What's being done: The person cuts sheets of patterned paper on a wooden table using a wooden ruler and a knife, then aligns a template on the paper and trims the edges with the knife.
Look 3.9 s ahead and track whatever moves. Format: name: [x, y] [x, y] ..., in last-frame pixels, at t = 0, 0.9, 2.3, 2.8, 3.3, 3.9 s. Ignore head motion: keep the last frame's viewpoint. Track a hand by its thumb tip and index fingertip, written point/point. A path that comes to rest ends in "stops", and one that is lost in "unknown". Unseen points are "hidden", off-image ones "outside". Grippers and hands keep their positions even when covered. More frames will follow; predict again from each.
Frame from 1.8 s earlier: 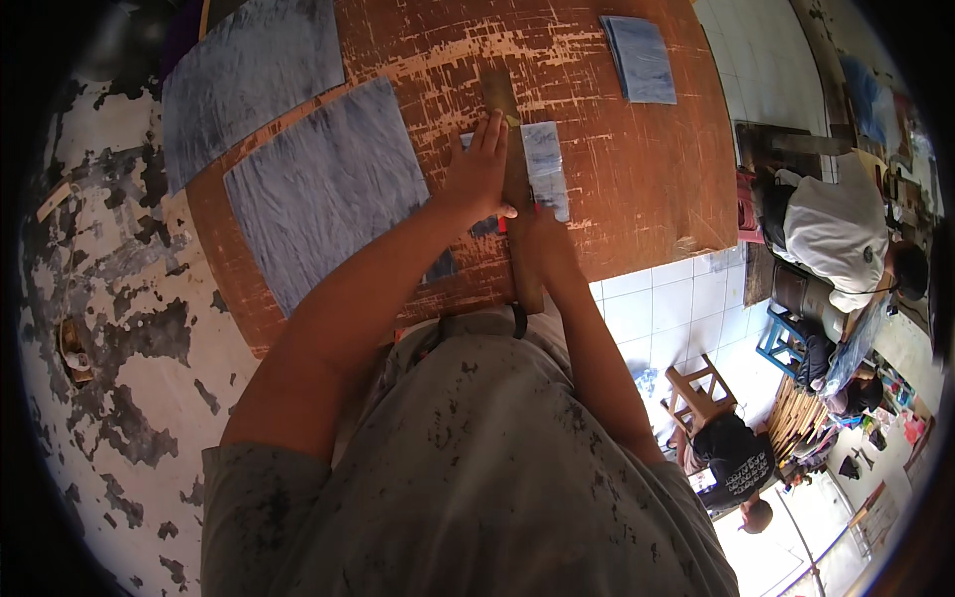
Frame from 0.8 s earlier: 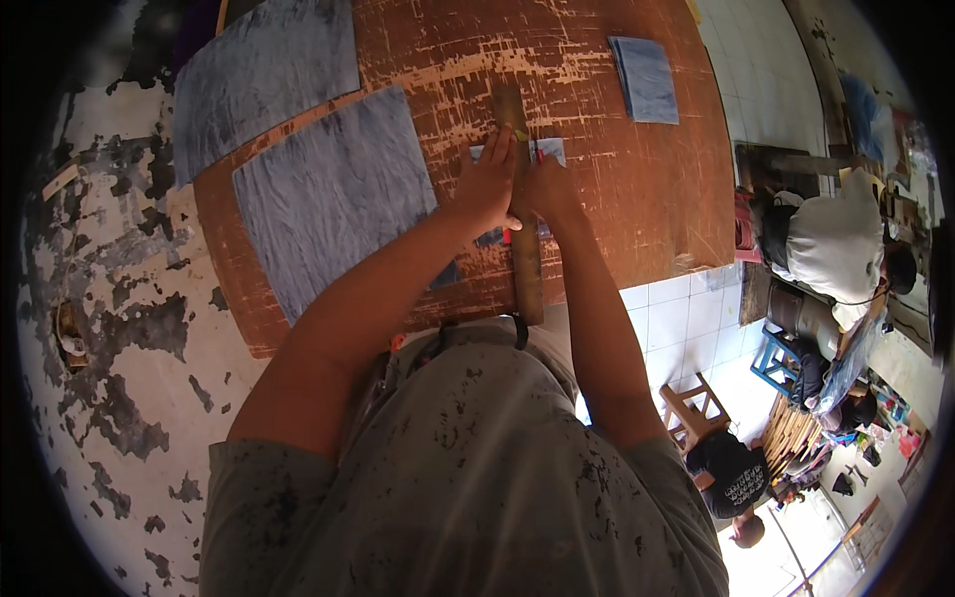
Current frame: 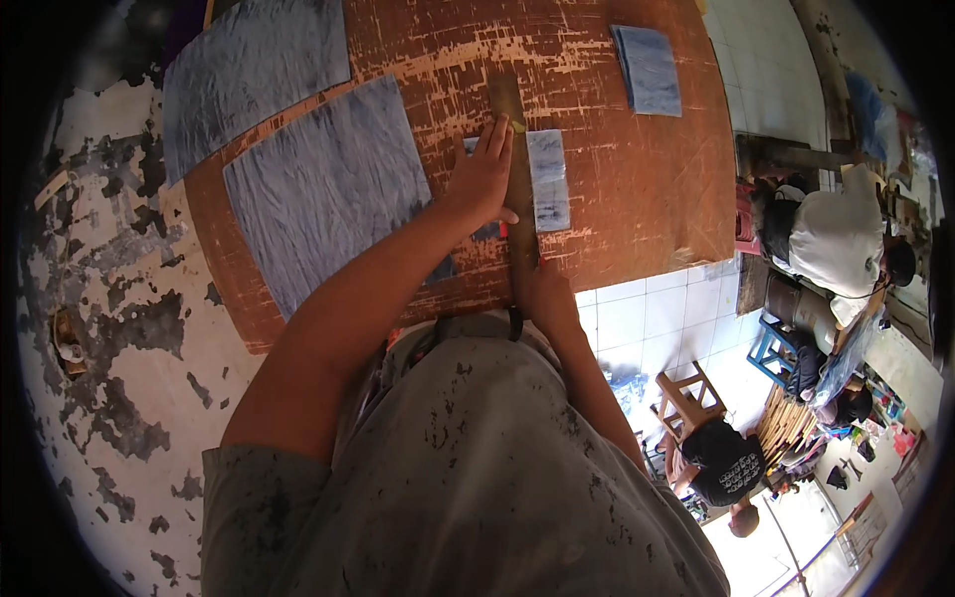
red utility knife: [539, 258] [536, 200] [543, 265] [535, 138] [539, 221] [549, 152]
right hand: [525, 271]/[535, 268] [521, 214]/[531, 213] [533, 272]/[540, 272] [526, 148]/[539, 157] [531, 231]/[541, 234] [541, 159]/[547, 168]

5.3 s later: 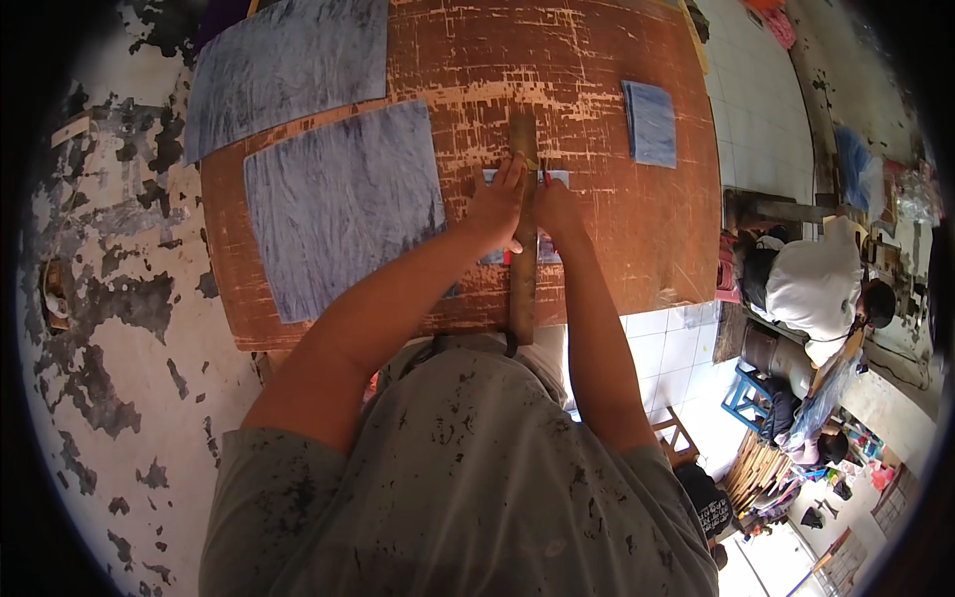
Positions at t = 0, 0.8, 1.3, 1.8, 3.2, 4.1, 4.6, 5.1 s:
red utility knife: [545, 178] [542, 292] [550, 179] [544, 245] [543, 238] [551, 187] [542, 203] [541, 269]
right hand: [539, 185]/[547, 195] [529, 300]/[538, 300] [543, 185]/[551, 194] [534, 251]/[542, 254] [534, 246]/[542, 249] [540, 194]/[550, 205] [514, 215]/[532, 214] [532, 274]/[539, 280]

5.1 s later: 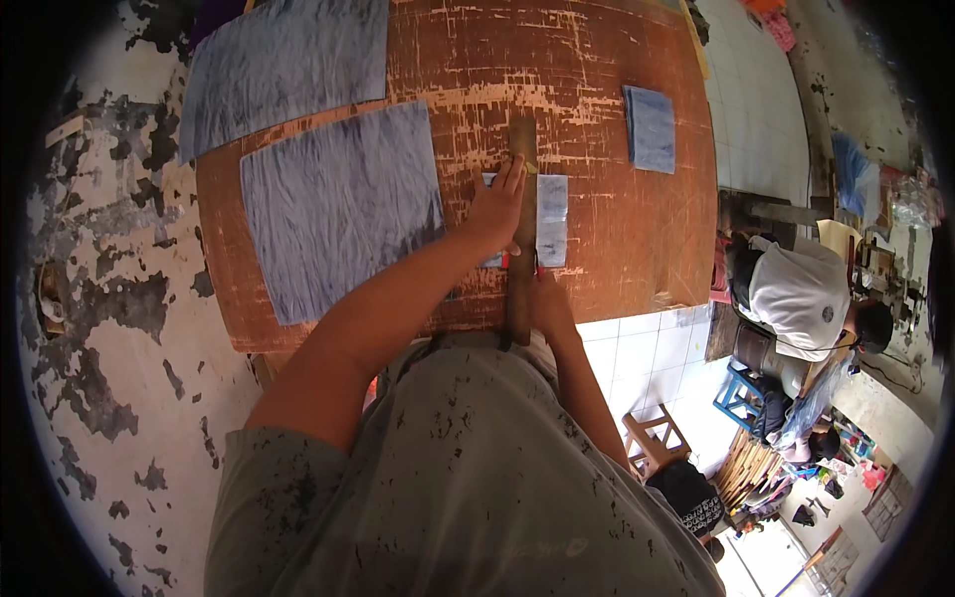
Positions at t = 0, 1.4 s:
red utility knife: [539, 272] [538, 234]
right hand: [530, 277]/[536, 282] [514, 253]/[528, 246]

